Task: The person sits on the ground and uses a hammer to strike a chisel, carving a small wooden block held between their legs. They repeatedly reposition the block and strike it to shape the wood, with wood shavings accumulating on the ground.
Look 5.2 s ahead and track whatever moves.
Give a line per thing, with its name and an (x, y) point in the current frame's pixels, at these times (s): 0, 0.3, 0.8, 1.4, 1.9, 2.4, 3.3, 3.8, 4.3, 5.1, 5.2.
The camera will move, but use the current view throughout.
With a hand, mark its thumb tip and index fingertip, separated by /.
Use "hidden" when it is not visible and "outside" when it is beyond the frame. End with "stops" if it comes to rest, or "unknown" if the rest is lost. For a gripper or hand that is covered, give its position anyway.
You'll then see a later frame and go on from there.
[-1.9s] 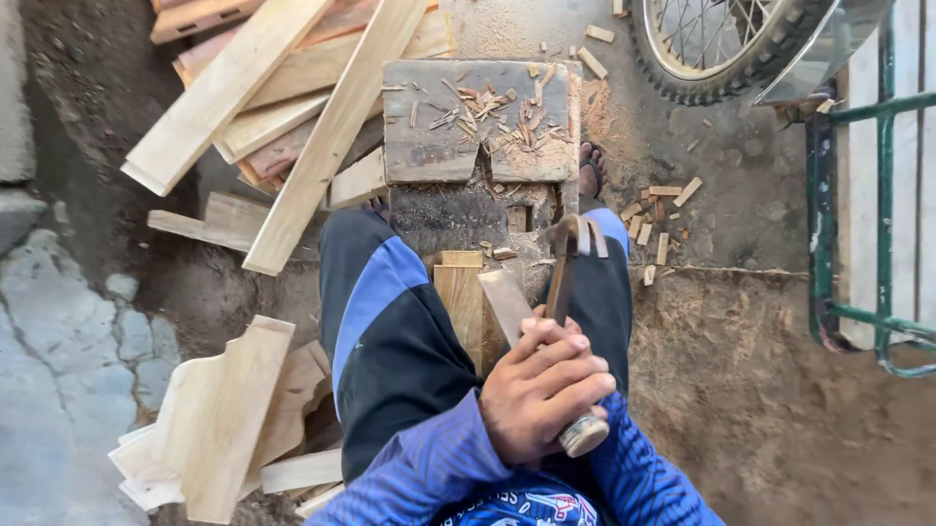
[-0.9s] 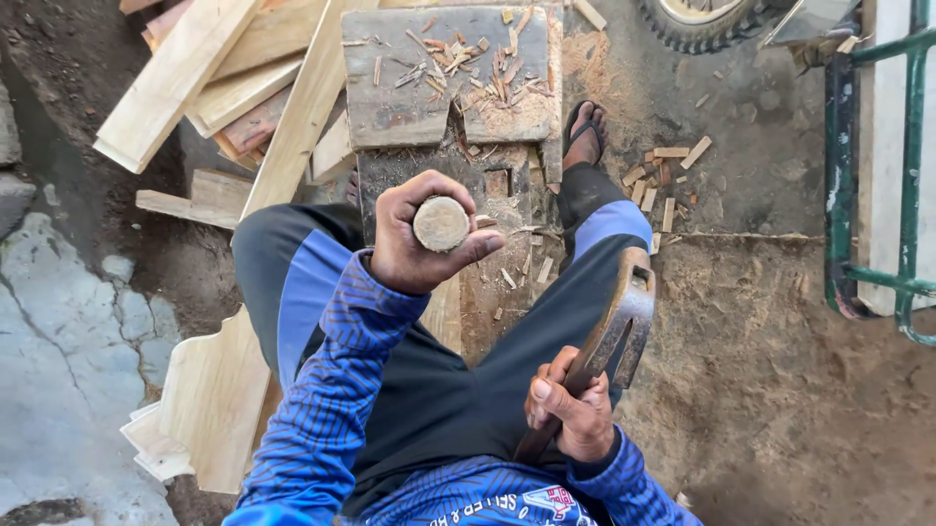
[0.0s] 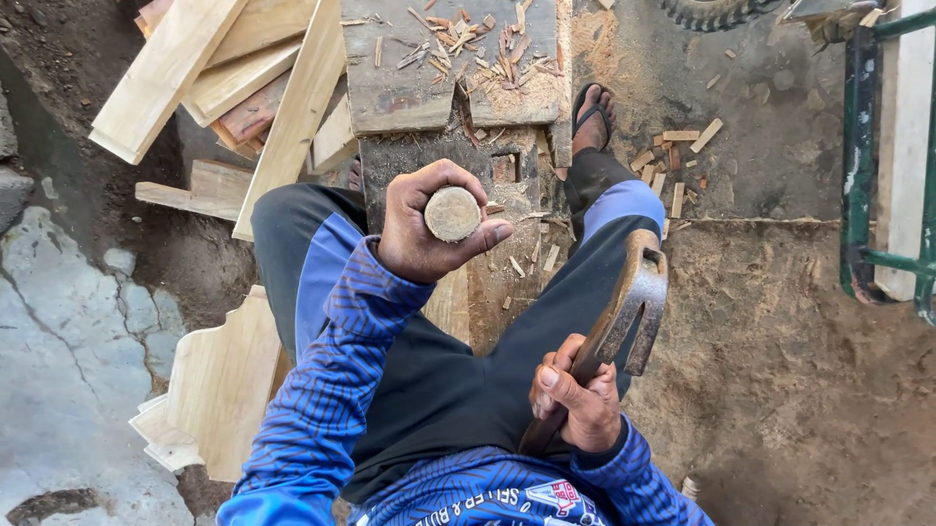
claw hammer with dark wooden handle: (611, 333) (610, 337) (604, 320) (598, 259) (516, 231) (518, 233) (511, 229) (516, 234) (565, 253) (575, 200) (815, 248)
wide chisel with round wooden handle: (452, 216) (456, 213) (459, 206) (469, 225) hidden hidden hidden (464, 205) (489, 220) (500, 202) (497, 210)
left hand: (507, 230)/(482, 205) (509, 227)/(485, 203) (511, 221)/(488, 196) (503, 238)/(494, 209) (505, 266)/(510, 221) (505, 263)/(509, 225) (499, 258)/(502, 220) (505, 262)/(515, 215) (506, 256)/(518, 217) (510, 242)/(511, 212) (505, 245)/(508, 212)
right hand: (546, 371)/(563, 376) (545, 378)/(559, 377) (585, 380)/(548, 360) (610, 360)/(602, 319) (542, 297)/(561, 297) (546, 296)/(569, 299) (540, 291)/(562, 296) (539, 297)/(555, 303) (560, 316)/(570, 315) (607, 277)/(607, 289) (704, 307)/(656, 291)

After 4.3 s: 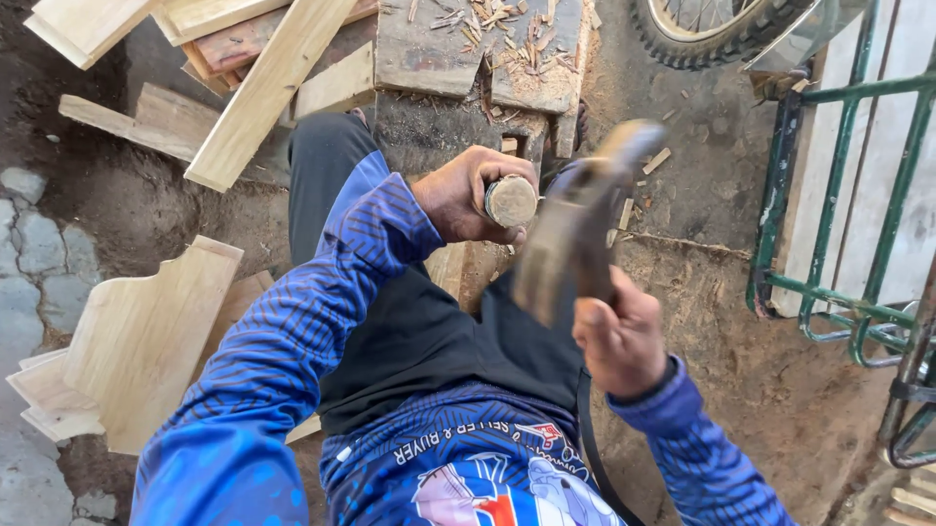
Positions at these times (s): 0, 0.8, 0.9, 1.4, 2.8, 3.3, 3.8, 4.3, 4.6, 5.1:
claw hammer with dark wooden handle: (582, 241) (588, 195) (825, 246) (819, 258) (618, 268) (621, 267) (614, 262) (593, 224) (556, 196) (530, 161)
wide chisel with round wooden handle: (507, 203) (515, 188) (511, 195) (509, 193) (490, 177) (485, 176) (467, 169) (478, 173) (481, 176) (471, 163)
left hand: (519, 240)/(536, 203) (519, 228)/(526, 199) (514, 230)/(522, 199) (511, 226)/(514, 199) (516, 222)/(507, 185) (511, 222)/(506, 184) (497, 218)/(494, 181) (497, 216)/(502, 178) (491, 213)/(492, 174) (486, 217)/(496, 179)
right hand: (577, 297)/(575, 301) (615, 268)/(605, 281) (723, 293)/(669, 280) (724, 306)/(683, 288) (627, 325)/(592, 330) (628, 328)/(596, 329) (629, 325)/(593, 329) (595, 283)/(578, 279) (596, 270)/(591, 279) (582, 239)/(586, 248)

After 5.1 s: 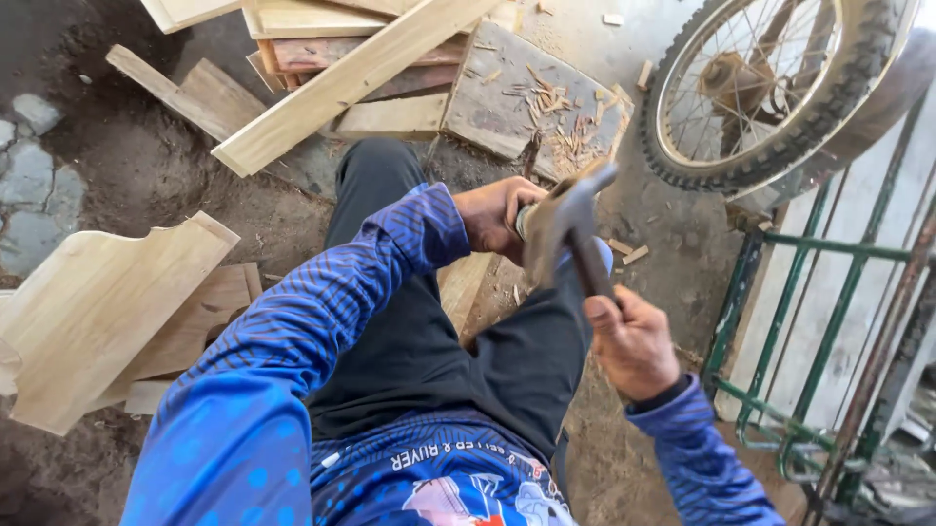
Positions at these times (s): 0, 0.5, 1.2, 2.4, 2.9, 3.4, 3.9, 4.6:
claw hammer with dark wooden handle: (573, 234) (571, 231) (552, 251) (604, 377) (596, 336) (549, 315) (520, 291) (586, 363)
wide chisel with round wooden handle: (529, 222) (519, 220) (515, 224) (522, 224) (511, 257) (482, 255) (481, 235) (532, 236)
left hand: (530, 272)/(547, 242) (524, 266)/(541, 241) (526, 272)/(540, 239) (558, 245)/(546, 226) (547, 274)/(537, 255) (523, 275)/(514, 257) (520, 247)/(511, 229) (556, 258)/(545, 234)
right hand: (606, 312)/(601, 320) (614, 319)/(614, 318) (570, 311)/(566, 331) (567, 393)/(567, 402) (593, 379)/(579, 375) (582, 365)/(591, 357) (541, 343)/(547, 351) (605, 395)/(562, 389)

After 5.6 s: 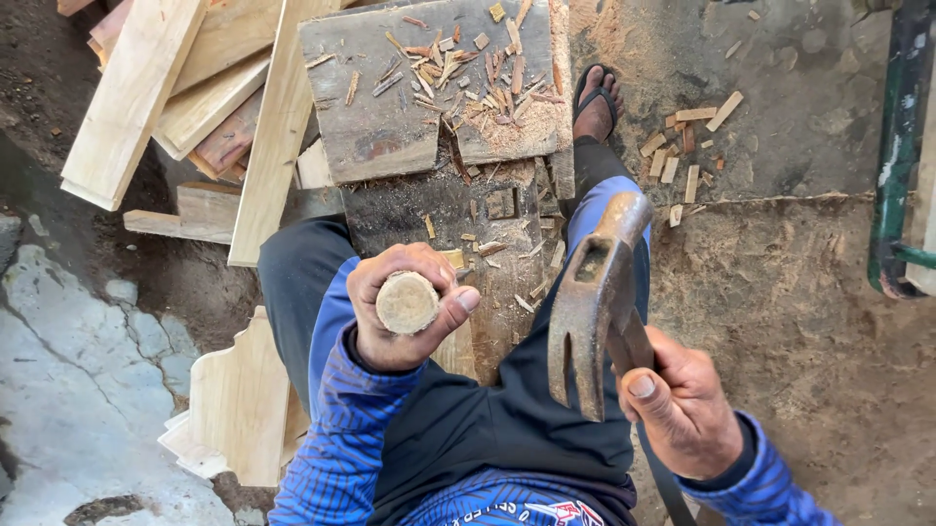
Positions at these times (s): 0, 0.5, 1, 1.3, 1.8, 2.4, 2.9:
claw hammer with dark wooden handle: (607, 314) (513, 354) (475, 337) (473, 320) (578, 309) (569, 303) (554, 302)
wide chisel with round wooden handle: (408, 301) (425, 304) (410, 301) (401, 298) (316, 288) (385, 296) (420, 297)
left hand: (471, 296)/(445, 285) (474, 310)/(458, 287) (474, 305)/(458, 302) (457, 294)/(442, 283) (385, 267)/(347, 259) (447, 284)/(415, 276) (479, 291)/(449, 283)
right hand: (637, 381)/(615, 377) (576, 417)/(602, 399) (529, 400)/(562, 378) (509, 369)/(545, 353) (601, 368)/(586, 363) (596, 362)/(573, 351) (586, 371)/(585, 374)

